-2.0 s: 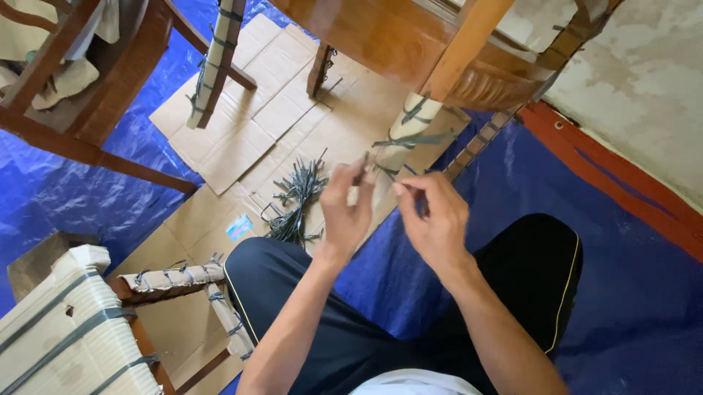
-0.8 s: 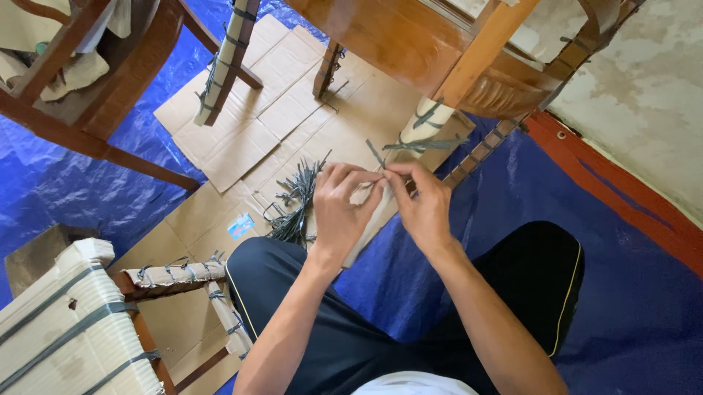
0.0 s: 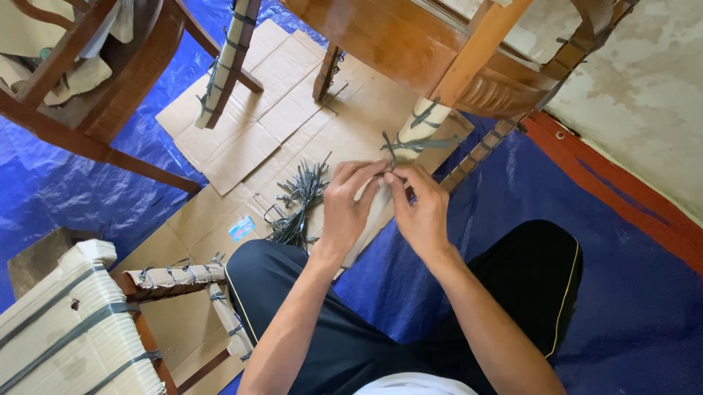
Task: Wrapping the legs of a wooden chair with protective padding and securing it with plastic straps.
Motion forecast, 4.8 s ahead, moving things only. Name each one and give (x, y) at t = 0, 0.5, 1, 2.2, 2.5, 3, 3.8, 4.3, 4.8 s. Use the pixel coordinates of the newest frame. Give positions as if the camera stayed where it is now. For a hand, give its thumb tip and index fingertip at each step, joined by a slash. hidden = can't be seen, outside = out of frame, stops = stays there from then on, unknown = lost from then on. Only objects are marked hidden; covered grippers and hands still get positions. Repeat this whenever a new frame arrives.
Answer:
bundle of dark plastic straps: (300, 205) (300, 205) (300, 205) (300, 205) (300, 205) (305, 196) (298, 171) (255, 184) (240, 187)
dark plastic strap: (391, 162) (393, 161) (387, 162) (388, 168) (386, 177) (403, 167) stops
left hand: (380, 180)/(383, 161) (380, 178)/(381, 164) (383, 178)/(383, 168) (384, 186)/(380, 179) (377, 187)/(371, 181) (315, 176)/(312, 168) (316, 181)/(303, 185) (300, 203)/(277, 196) (292, 207)/(270, 205)
right hand: (389, 176)/(392, 171) (391, 172)/(398, 172) (391, 182)/(392, 169) (389, 177)/(397, 178) (400, 175)/(406, 172) (413, 201)/(429, 184) (350, 218)/(348, 208) (316, 150)/(320, 132) (328, 141)/(325, 136)

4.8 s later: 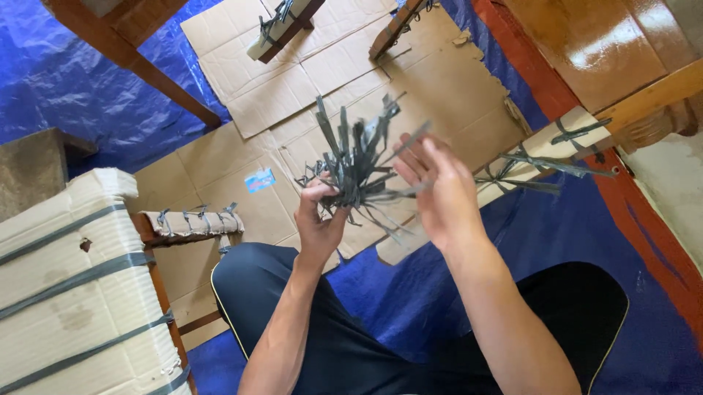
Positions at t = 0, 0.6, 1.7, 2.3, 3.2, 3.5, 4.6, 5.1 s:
bundle of dark plastic straps: (346, 181) (353, 196) (459, 235) stops
dark plastic strap: (409, 143) (423, 119) (443, 190) (485, 231) (489, 238) (492, 229) (480, 224) (502, 230)
left hand: (351, 200)/(332, 193) (349, 213)/(334, 203) (435, 191)/(436, 190) (430, 206)/(429, 202) (494, 226)/(501, 217) (491, 225)/(479, 219) (456, 232)/(456, 231) (512, 234)/(520, 221)
right hand: (431, 143)/(419, 134) (451, 93)/(442, 93) (460, 214)/(458, 197) (492, 262)/(483, 242) (485, 248)/(487, 234) (490, 238)/(502, 235) (490, 225)/(498, 222) (488, 232)/(494, 224)

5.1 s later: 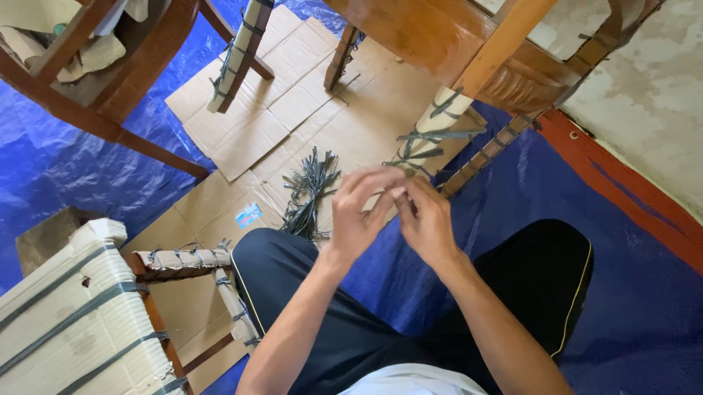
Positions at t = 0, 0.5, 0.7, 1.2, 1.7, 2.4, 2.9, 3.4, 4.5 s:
left hand: (398, 189)/(397, 175) (384, 196)/(379, 178) (378, 190)/(380, 181) (384, 194)/(382, 185) (385, 195)/(383, 187) (376, 198)/(362, 184) (385, 205)/(380, 199) (369, 201)/(364, 197) (338, 216)/(332, 205)
right hand: (397, 195)/(399, 187) (396, 186)/(399, 187) (396, 186)/(397, 185) (394, 187)/(399, 183) (395, 186)/(405, 182) (395, 195)/(399, 190) (388, 195)/(396, 197) (412, 185)/(419, 189) (425, 195)/(432, 186)

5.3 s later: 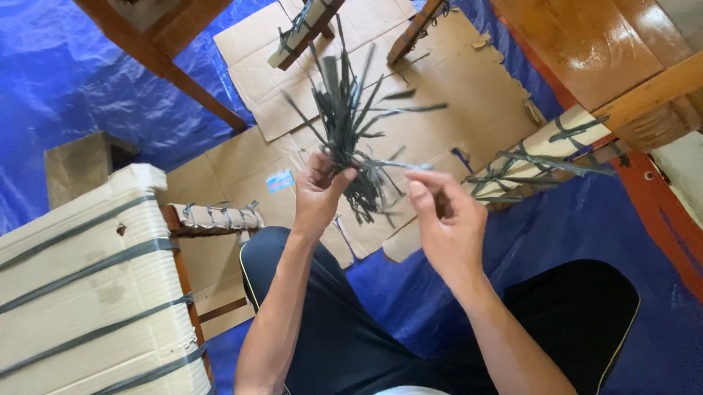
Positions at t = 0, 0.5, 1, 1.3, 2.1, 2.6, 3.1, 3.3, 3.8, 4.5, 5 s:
bundle of dark plastic straps: (344, 151) (341, 181) (335, 169) (350, 180) (430, 190) stops
dark plastic strap: (393, 165) (396, 118) (488, 182) (466, 187) (429, 197) (431, 195) (446, 202) (452, 225) (450, 229) (454, 217) (455, 218)
left hand: (352, 171)/(345, 161) (355, 196)/(348, 181) (343, 177)/(335, 166) (357, 183)/(345, 168) (432, 193)/(435, 189) (401, 175)/(404, 177) (412, 187)/(411, 187) (421, 214)/(420, 215) (465, 253)/(474, 251) (456, 224)/(453, 212) (450, 214)/(447, 215)
right hand: (415, 187)/(411, 178) (399, 141)/(404, 120) (666, 198)/(626, 195) (657, 242)/(652, 241) (451, 209)/(449, 202) (460, 218)/(459, 214) (462, 242)/(458, 223) (463, 234)/(460, 223) (465, 242)/(465, 215) (465, 232)/(470, 220) (463, 233)/(476, 232)

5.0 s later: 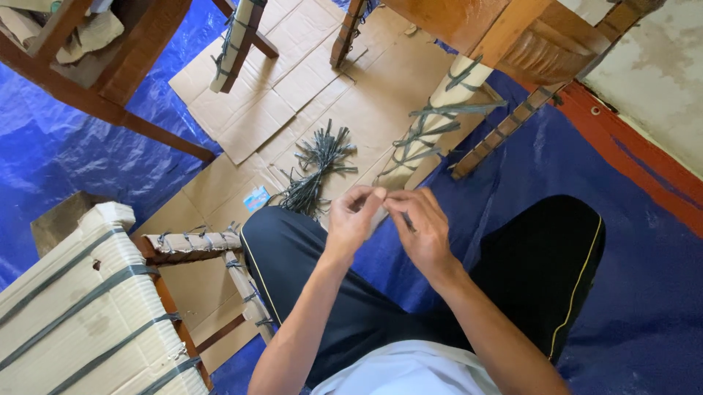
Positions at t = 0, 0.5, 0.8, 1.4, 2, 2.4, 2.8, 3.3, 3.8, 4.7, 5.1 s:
dark plastic strap: (383, 195) (378, 195) (375, 190) (377, 198) (386, 191) (386, 192) (378, 179) (385, 180) (383, 183) stops
left hand: (383, 194)/(385, 195) (377, 200)/(372, 193) (378, 190)/(362, 189) (377, 203)/(375, 204) (341, 168)/(356, 173) (340, 160)/(354, 166) (372, 194)/(371, 194) (383, 192)/(379, 177) (379, 194)/(378, 184) (367, 195)/(353, 178) (383, 205)/(375, 194)
right hand: (387, 207)/(393, 202) (388, 204)/(391, 197) (388, 205)/(388, 198) (386, 209)/(389, 203) (406, 204)/(410, 202) (407, 203)/(414, 201) (382, 184)/(387, 176) (387, 187)/(389, 184) (389, 186)/(393, 181) (388, 193)/(391, 191) (382, 192)/(391, 195)

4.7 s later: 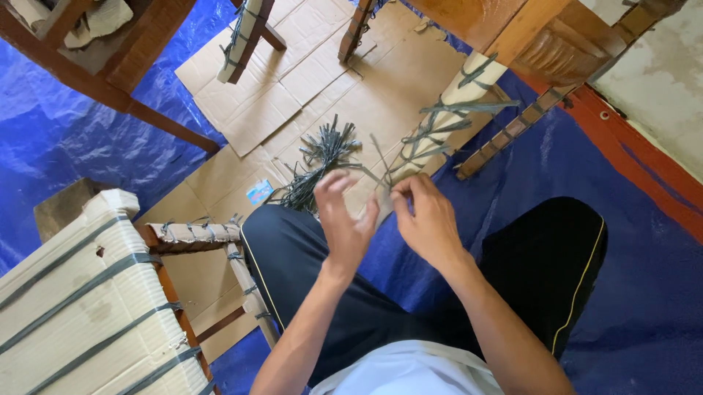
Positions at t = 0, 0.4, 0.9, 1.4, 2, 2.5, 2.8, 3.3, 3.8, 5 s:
bundle of dark plastic straps: (320, 167) (320, 167) (320, 167) (320, 167) (320, 167) (317, 171) (317, 178) (282, 176) (282, 130) (311, 175)
dark plastic strap: (387, 181) (387, 186) (394, 189) (386, 200) (373, 197) stops
left hand: (375, 196)/(361, 179) (390, 206)/(383, 196) (378, 205)/(373, 200) (367, 216)/(361, 202) (325, 195)/(322, 191) (317, 176)/(316, 173) (332, 202)/(325, 185) (297, 164)/(282, 168) (286, 130)/(277, 125) (324, 194)/(317, 176)
right hand: (395, 195)/(399, 192) (389, 193)/(398, 197) (412, 189)/(419, 187) (404, 199)/(417, 192) (406, 219)/(431, 204) (428, 235)/(436, 215) (473, 249)/(475, 225) (443, 236)/(441, 223) (420, 212)/(425, 215) (401, 148)/(389, 144)

